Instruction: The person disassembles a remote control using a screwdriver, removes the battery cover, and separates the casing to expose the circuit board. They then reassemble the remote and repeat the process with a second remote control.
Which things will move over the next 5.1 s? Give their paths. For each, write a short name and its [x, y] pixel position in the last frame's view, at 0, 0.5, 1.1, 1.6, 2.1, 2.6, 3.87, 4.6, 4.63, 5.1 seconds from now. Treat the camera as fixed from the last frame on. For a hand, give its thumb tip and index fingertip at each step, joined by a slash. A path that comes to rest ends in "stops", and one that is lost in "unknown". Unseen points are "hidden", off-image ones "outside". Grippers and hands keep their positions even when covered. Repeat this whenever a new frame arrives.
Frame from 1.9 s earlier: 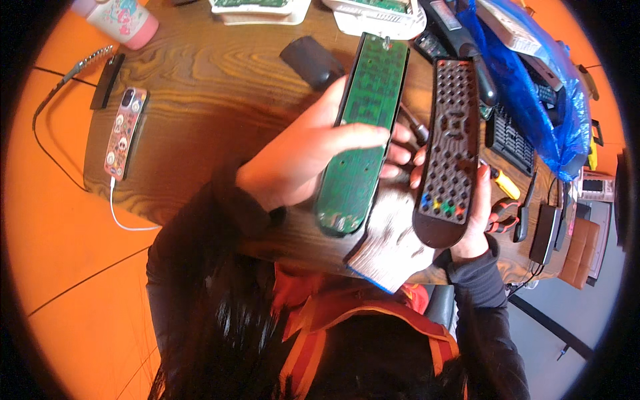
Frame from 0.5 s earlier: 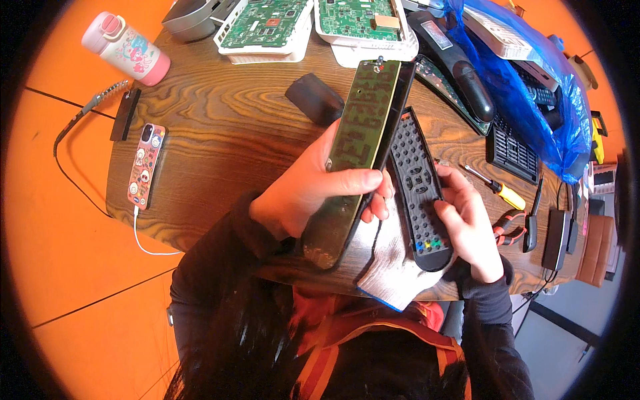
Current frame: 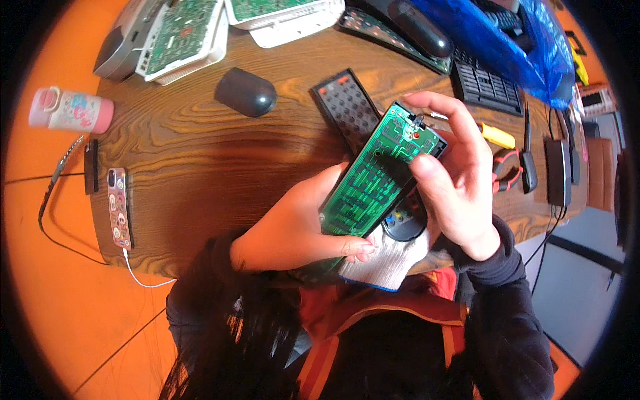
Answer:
remote back casing with green circuit board: [368, 192] [375, 193] [362, 188] [342, 208] [369, 147] [363, 175] [381, 167] [380, 164] [371, 157] [274, 123]
remote front casing with rubber keypad: [358, 125] [358, 125] [358, 125] [358, 125] [358, 125] [358, 125] [358, 125] [358, 125] [358, 125] [363, 150]
left hand: [369, 251]/[372, 182] [369, 235]/[375, 187] [363, 228]/[375, 175] [361, 223]/[373, 182] [342, 180]/[338, 122] [332, 222]/[319, 184] [356, 217]/[367, 177] [355, 212]/[359, 163] [351, 204]/[355, 156] [283, 127]/[281, 111]
right hand: [405, 158]/[410, 114] [403, 144]/[400, 120] [467, 124]/[442, 88] [396, 195]/[370, 177] [441, 140]/[424, 117] [433, 148]/[415, 128] [410, 158]/[440, 79] [418, 151]/[446, 75] [423, 150]/[451, 74] [381, 188]/[384, 129]

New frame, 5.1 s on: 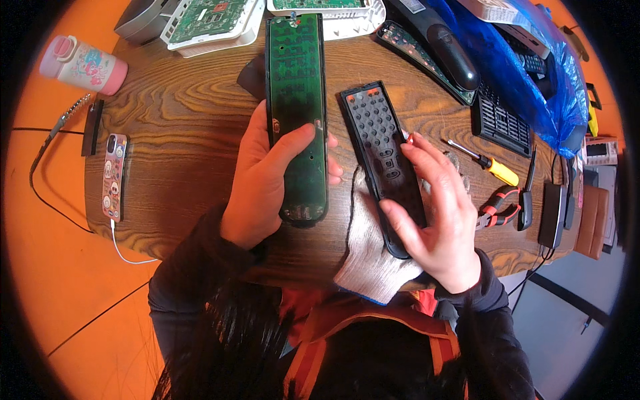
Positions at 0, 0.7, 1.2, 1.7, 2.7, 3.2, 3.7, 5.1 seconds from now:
remote back casing with green circuit board: [299, 120] [312, 117] [319, 127] [329, 132] [376, 165] [332, 133] [322, 154] [298, 153]
remote front casing with rubber keypad: [386, 165] [423, 162] [442, 156] [444, 159] [415, 175] [430, 169] [434, 172] [445, 160]
left hand: [308, 126]/[307, 109] [322, 131]/[320, 101] [314, 127]/[329, 103] [293, 106]/[353, 115] [360, 157]/[390, 135] [302, 111]/[353, 111] [340, 173]/[325, 119] [367, 257]/[383, 240]
right hand: [391, 204]/[406, 148] [413, 194]/[434, 127] [488, 146]/[427, 132] [481, 158]/[438, 121] [418, 184]/[428, 121] [438, 154]/[420, 138] [443, 160]/[423, 140] [453, 166]/[438, 146]

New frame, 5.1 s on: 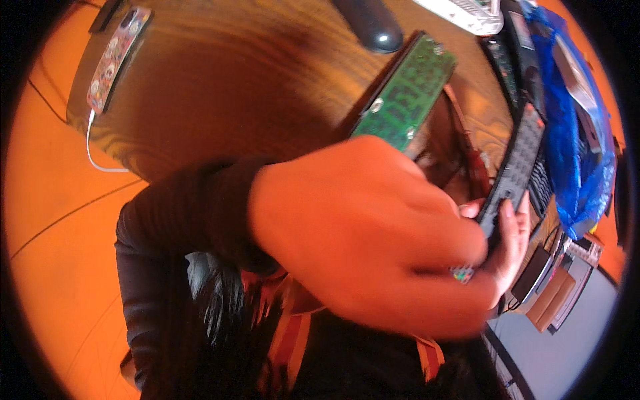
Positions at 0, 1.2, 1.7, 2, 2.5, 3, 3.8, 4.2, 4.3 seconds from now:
remote front casing with rubber keypad: [508, 190] [464, 205] [449, 209] [448, 210] [445, 161] [441, 135] [440, 163] [436, 167] [437, 167]
left hand: [430, 260]/[466, 253] [452, 109]/[440, 140] [435, 128]/[410, 150] [446, 155]/[449, 160] [429, 52]/[435, 83] [410, 14]/[388, 48] [416, 54]/[428, 74] [431, 65]/[432, 90] [430, 61]/[423, 93]
right hand: [510, 199]/[499, 171] [458, 227]/[457, 181] [440, 234]/[443, 193] [438, 236]/[439, 192] [438, 254]/[427, 194] [436, 250]/[432, 175] [453, 222]/[453, 180] [440, 221]/[437, 191] [435, 227]/[434, 191]

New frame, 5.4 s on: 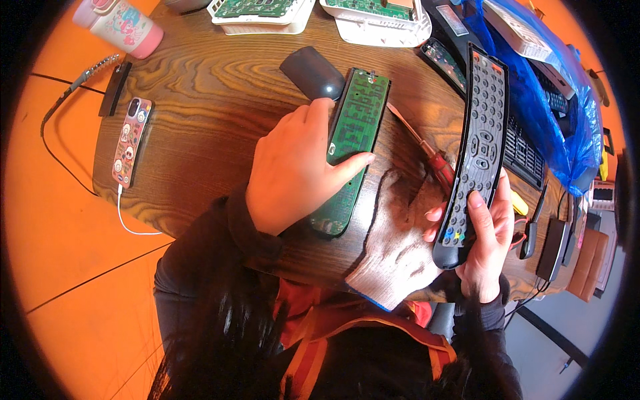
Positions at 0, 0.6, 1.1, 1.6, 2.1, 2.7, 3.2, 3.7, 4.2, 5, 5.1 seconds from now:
remote back casing with green circuit board: [349, 152] [347, 140] [351, 129] [356, 137] [348, 147] [348, 145] [358, 153] [343, 150] [338, 145] [358, 142] [362, 145]
remote front casing with rubber keypad: [478, 160] [479, 159] [478, 161] [468, 152] [464, 151] [473, 149] [439, 172] [400, 178] stops
left hand: [360, 156]/[336, 106] [358, 148]/[340, 117] [371, 131]/[378, 115] [373, 142]/[377, 125] [363, 138]/[368, 130] [364, 139]/[373, 120] [363, 156]/[377, 124] [349, 154]/[361, 122] [328, 115]/[370, 132] [374, 140]/[378, 100] [381, 147]/[379, 100]
right hand: [476, 190]/[476, 162] [476, 193]/[477, 162] [474, 198]/[476, 163] [463, 192]/[464, 157] [498, 183]/[446, 156] [500, 177]/[449, 154] [468, 203]/[459, 134] [411, 209]/[420, 142] [407, 210]/[424, 143] [399, 218]/[424, 143] [392, 222]/[423, 142]

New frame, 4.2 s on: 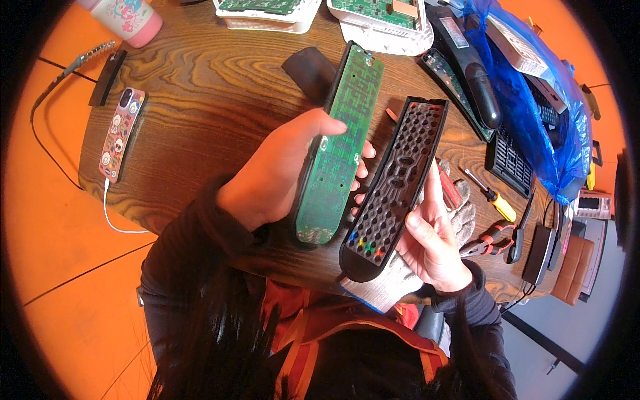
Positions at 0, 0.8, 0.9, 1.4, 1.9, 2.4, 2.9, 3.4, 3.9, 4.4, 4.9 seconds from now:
remote back casing with green circuit board: [339, 148] [359, 146] [364, 149] [382, 175] [383, 175] [385, 178] [378, 177] [405, 209] [403, 211] [399, 229] [404, 213]
remote front casing with rubber keypad: [398, 186] [396, 187] [395, 187] [405, 183] [405, 180] [402, 180] [392, 181] [414, 222] [411, 226] [408, 242] [415, 228]
left hand: [333, 117]/[370, 136] [378, 144]/[380, 105] [385, 152]/[381, 106] [395, 195]/[385, 124] [392, 206]/[377, 128] [388, 205]/[379, 128] [387, 211]/[401, 174] [401, 246]/[421, 205] [400, 250]/[416, 235] [394, 260]/[397, 247] [400, 236]/[415, 242]
right hand: [405, 215]/[420, 150] [397, 222]/[421, 150] [390, 226]/[420, 148] [376, 234]/[419, 145] [371, 236]/[413, 150] [370, 242]/[411, 152] [372, 245]/[416, 152] [483, 185]/[455, 149] [465, 195]/[450, 167] [468, 193]/[439, 189] [487, 210]/[440, 154]

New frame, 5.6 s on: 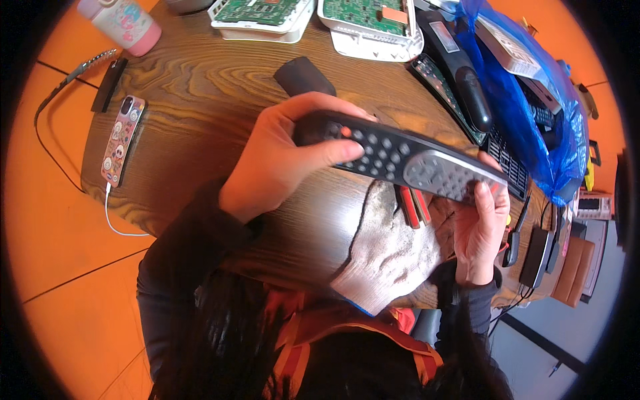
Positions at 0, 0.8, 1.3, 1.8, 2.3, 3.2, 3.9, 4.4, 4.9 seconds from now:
remote back casing with green circuit board: [412, 150] [405, 165] [400, 187] [399, 189] [407, 184] [429, 190] [405, 181] [394, 192] [396, 187]
remote front casing with rubber keypad: [414, 166] [405, 182] [397, 198] [396, 201] [405, 198] [428, 173] [406, 165] [395, 181] [397, 177]
left hand: [356, 154]/[365, 124] [360, 182]/[370, 143] [367, 201]/[389, 181] [362, 205]/[380, 189] [358, 205]/[378, 163] [376, 217]/[390, 170] [368, 200]/[382, 157] [361, 195]/[375, 170] [348, 188]/[360, 168]
right hand: [485, 186]/[486, 151] [490, 216]/[495, 173] [409, 205]/[422, 181] [412, 208]/[425, 192] [430, 205]/[443, 186] [494, 190]/[494, 152] [492, 197]/[507, 144] [422, 199]/[436, 180] [427, 202]/[446, 170]

